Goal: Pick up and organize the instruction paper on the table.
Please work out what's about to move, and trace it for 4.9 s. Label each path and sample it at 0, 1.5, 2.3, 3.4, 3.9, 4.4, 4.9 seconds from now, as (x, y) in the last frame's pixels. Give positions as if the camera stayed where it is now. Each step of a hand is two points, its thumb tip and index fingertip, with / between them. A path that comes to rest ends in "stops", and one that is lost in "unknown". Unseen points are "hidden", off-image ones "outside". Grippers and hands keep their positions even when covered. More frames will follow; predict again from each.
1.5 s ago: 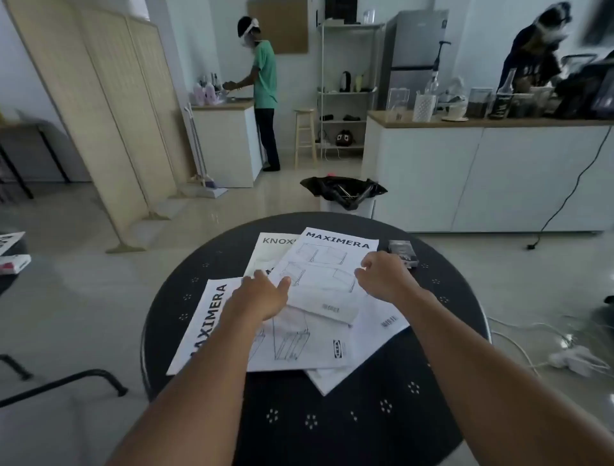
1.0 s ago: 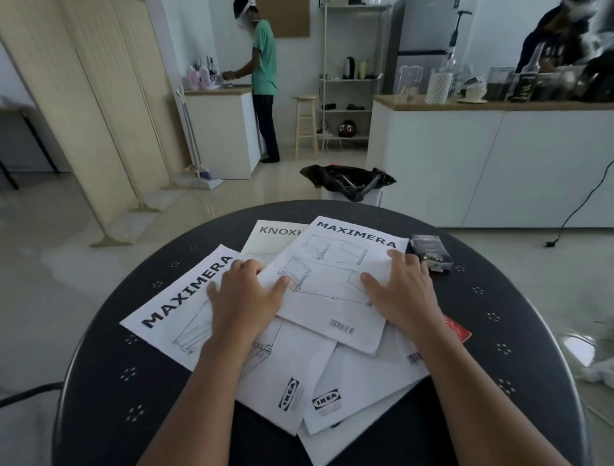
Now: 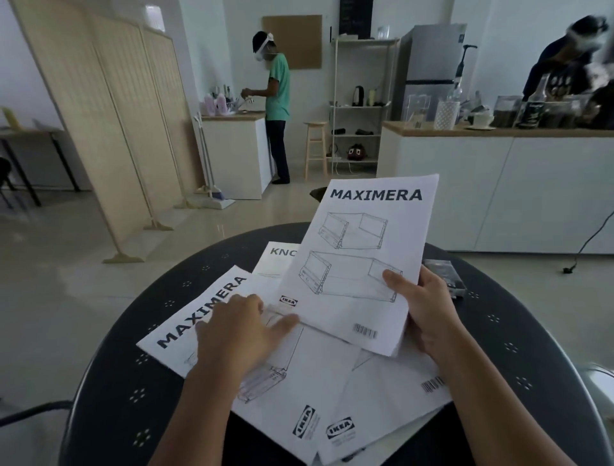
white MAXIMERA instruction manual: (357, 261) (388, 248) hidden hidden hidden hidden hidden
white MAXIMERA instruction manual: (257, 365) (289, 287) (336, 229) (393, 234) (424, 235) (426, 239) hidden
white MAXIMERA instruction manual: (376, 389) (376, 389) (376, 389) (338, 334) (299, 276) (307, 246) (328, 261)
left hand: (298, 313)/(265, 309) (240, 259)/(243, 247) (291, 254)/(276, 234) (293, 310)/(258, 277) (263, 272)/(271, 256) (257, 260)/(261, 245) (278, 268)/(257, 252)
right hand: (383, 275)/(383, 264) (390, 265)/(380, 256) (390, 248)/(388, 244) (427, 248)/(419, 240) (449, 257)/(443, 246) (442, 256)/(436, 249) (363, 283)/(360, 267)

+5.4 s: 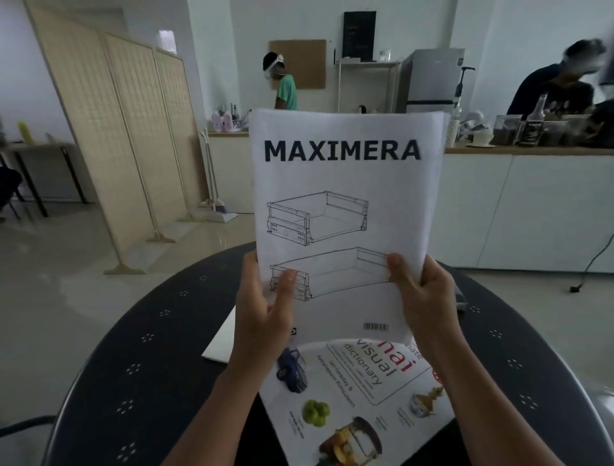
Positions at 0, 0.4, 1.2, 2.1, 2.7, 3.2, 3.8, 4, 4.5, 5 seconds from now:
white MAXIMERA instruction manual: (341, 231) (340, 223) (349, 268) (356, 266) (394, 246) (409, 210) hidden hidden hidden hidden
off-white KNOXHULT instruction manual: (222, 341) (222, 341) (272, 287) (260, 256) (318, 262) (326, 239) (340, 234) (344, 226) (348, 228) (372, 235)
left hand: (294, 270)/(282, 249) (289, 272)/(285, 254) (269, 311)/(236, 296) (210, 278)/(212, 271) (262, 281)/(264, 271) (277, 272)/(267, 249) (287, 280)/(289, 263) (285, 277)/(291, 263) (289, 279)/(296, 274) (353, 343)/(302, 274)
right hand: (391, 255)/(390, 259) (387, 258)/(383, 262) (395, 274)/(390, 269) (400, 277)/(391, 270) (405, 267)/(394, 266) (372, 277)/(377, 264) (380, 264)/(384, 268) (387, 260)/(387, 264) (385, 263)/(385, 267) (411, 260)/(405, 257)

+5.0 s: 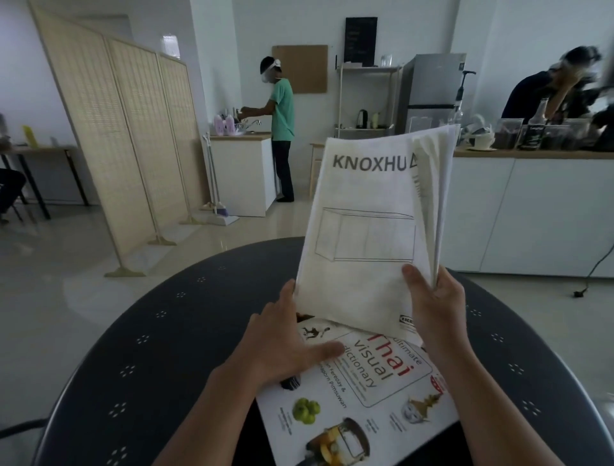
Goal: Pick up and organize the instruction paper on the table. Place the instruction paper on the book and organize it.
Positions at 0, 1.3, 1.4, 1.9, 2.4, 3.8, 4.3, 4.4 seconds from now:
off-white KNOXHULT instruction manual: (369, 235) (417, 227) (415, 227) (372, 226) (336, 162) (336, 158) hidden hidden
Thai visual dictionary book: (350, 386) (314, 347) (310, 329) (294, 285) (311, 269) (325, 263) (328, 303) (330, 303)
left hand: (350, 346)/(299, 276) (293, 339)/(271, 299) (285, 323)/(258, 290) (265, 281)/(244, 274) (279, 277)/(255, 265) (285, 293)/(282, 269) (289, 312)/(286, 316) (289, 311)/(284, 315)
right hand: (410, 261)/(404, 259) (450, 260)/(447, 251) (447, 259)/(438, 254) (391, 265)/(372, 268) (361, 294)/(360, 270) (357, 296)/(356, 274) (366, 292)/(364, 308) (369, 299)/(367, 308)

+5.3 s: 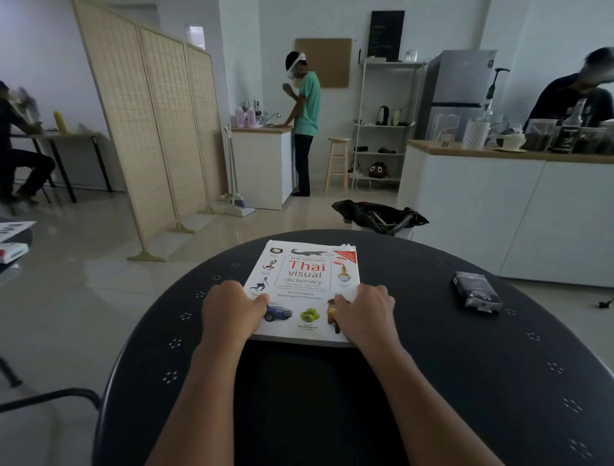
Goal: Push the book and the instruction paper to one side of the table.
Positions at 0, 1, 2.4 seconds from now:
small dark box: (477, 291) (396, 294) (378, 305)
left hand: (264, 294)/(245, 307) (319, 292)/(297, 269) (340, 344)/(302, 284)
right hand: (344, 291)/(356, 291) (422, 312)/(405, 293) (396, 303)/(389, 297)

